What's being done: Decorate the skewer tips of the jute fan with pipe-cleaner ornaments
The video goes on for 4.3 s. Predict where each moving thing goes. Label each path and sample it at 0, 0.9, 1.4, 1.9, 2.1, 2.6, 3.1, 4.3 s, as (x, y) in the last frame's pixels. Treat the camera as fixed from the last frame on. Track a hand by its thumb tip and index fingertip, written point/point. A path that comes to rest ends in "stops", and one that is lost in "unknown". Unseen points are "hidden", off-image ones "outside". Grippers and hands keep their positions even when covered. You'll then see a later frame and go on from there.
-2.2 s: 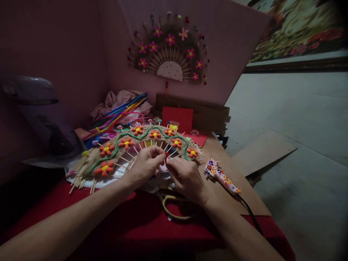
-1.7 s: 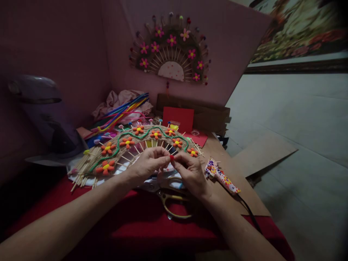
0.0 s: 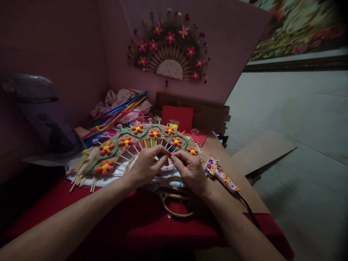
red pipe cleaner piece: (170, 155) (169, 150) (169, 146) (169, 149) (169, 150) (171, 147) (170, 149) (166, 151)
left hand: (168, 157)/(170, 158) (161, 147)/(161, 149) (160, 146)/(159, 149) (161, 147)/(160, 151) (161, 148)/(160, 151) (161, 146)/(158, 148) (163, 148)/(160, 151) (167, 151)/(164, 154)
right hand: (174, 158)/(171, 162) (177, 153)/(177, 155) (180, 151)/(179, 147) (180, 154)/(176, 154) (181, 154)/(177, 155) (184, 146)/(184, 146) (183, 152)/(178, 146) (176, 158)/(170, 148)

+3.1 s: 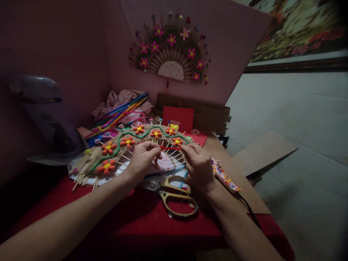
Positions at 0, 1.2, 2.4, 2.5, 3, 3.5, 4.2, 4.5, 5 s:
red pipe cleaner piece: (171, 149) (167, 151) (172, 163) (174, 164) (173, 157) (171, 155) (171, 158) (172, 157) (169, 154)
left hand: (164, 147)/(161, 150) (168, 151)/(165, 154) (172, 167)/(171, 167) (175, 167)/(173, 167) (175, 159)/(173, 158) (172, 158)/(173, 158) (169, 159)/(173, 161) (172, 159)/(173, 159) (173, 154)/(167, 156)
right hand: (184, 152)/(179, 146) (177, 158)/(171, 148) (173, 165)/(173, 167) (175, 159)/(177, 163) (171, 162)/(174, 167) (173, 158)/(172, 164) (172, 160)/(174, 167) (175, 162)/(173, 166) (175, 157)/(172, 160)

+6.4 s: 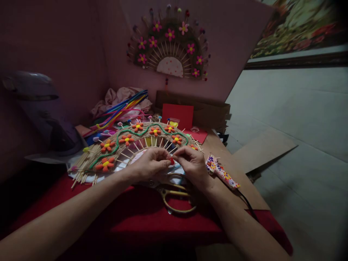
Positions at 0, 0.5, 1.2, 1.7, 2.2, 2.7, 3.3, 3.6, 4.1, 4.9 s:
red pipe cleaner piece: (172, 161) (172, 153) (171, 156) (171, 154) (170, 154) (169, 153) (170, 159) (169, 157) (171, 157) (173, 152)
left hand: (175, 164)/(173, 164) (174, 154)/(170, 155) (172, 158)/(172, 160) (174, 156)/(171, 157) (172, 156)/(172, 157) (171, 153)/(170, 155) (173, 160)/(172, 162) (172, 161)/(172, 163) (174, 159)/(173, 158) (173, 155)/(172, 155)
right hand: (175, 156)/(175, 159) (171, 157)/(171, 161) (173, 158)/(173, 162) (172, 156)/(171, 162) (174, 156)/(171, 161) (174, 157)/(172, 161) (172, 162)/(170, 165) (172, 156)/(174, 161) (173, 154)/(175, 157) (178, 154)/(180, 153)

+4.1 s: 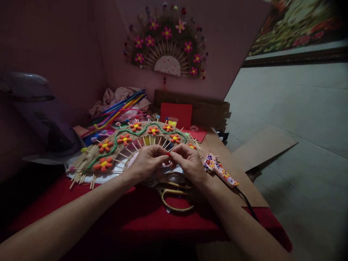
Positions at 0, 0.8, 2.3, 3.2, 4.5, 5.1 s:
left hand: (172, 157)/(170, 157) (170, 154)/(169, 154) (171, 154)/(171, 155) (169, 155)/(171, 154) (166, 157)/(164, 164) (165, 159)/(165, 166)
right hand: (170, 153)/(172, 156) (175, 153)/(177, 152) (174, 154)/(172, 152) (172, 153)/(169, 156) (170, 157)/(168, 162) (170, 160)/(168, 165)

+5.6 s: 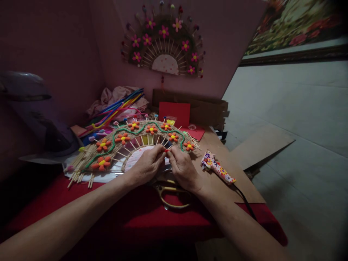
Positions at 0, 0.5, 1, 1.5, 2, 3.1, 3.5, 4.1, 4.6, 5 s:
red pipe cleaner piece: (166, 151) (165, 153) (165, 154) (167, 150) (166, 148) (164, 149) (163, 147) (161, 145) (162, 147) (163, 148)
floral patterned glue gun: (217, 168) (217, 168) (217, 168) (217, 168) (217, 168) (217, 168) (213, 165) (235, 150) (186, 161) (186, 159)
left hand: (166, 154)/(166, 158) (164, 155)/(163, 162) (162, 159)/(163, 167) (169, 152)/(169, 148) (168, 151)/(167, 151) (166, 150)/(164, 154) (163, 146)/(164, 148) (162, 146)/(163, 147) (163, 147)/(164, 149) (164, 148)/(165, 151)
right hand: (169, 153)/(167, 160) (167, 155)/(167, 163) (166, 160)/(165, 165) (169, 151)/(170, 158) (167, 150)/(170, 158) (171, 147)/(167, 146) (217, 170)/(209, 160) (221, 160)/(220, 163) (179, 170)/(183, 190) (179, 168)/(177, 184)

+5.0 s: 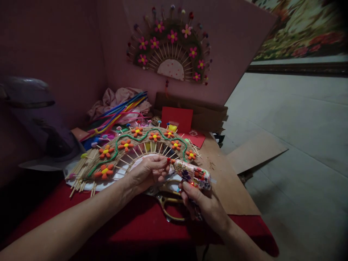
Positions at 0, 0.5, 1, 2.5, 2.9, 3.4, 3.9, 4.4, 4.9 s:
right hand: (185, 183)/(182, 198) (184, 183)/(180, 193) (184, 183)/(183, 196) (184, 182)/(183, 193) (184, 182)/(183, 192) (185, 182)/(183, 193) (185, 181)/(181, 191) (184, 183)/(182, 192) (185, 182)/(187, 200)

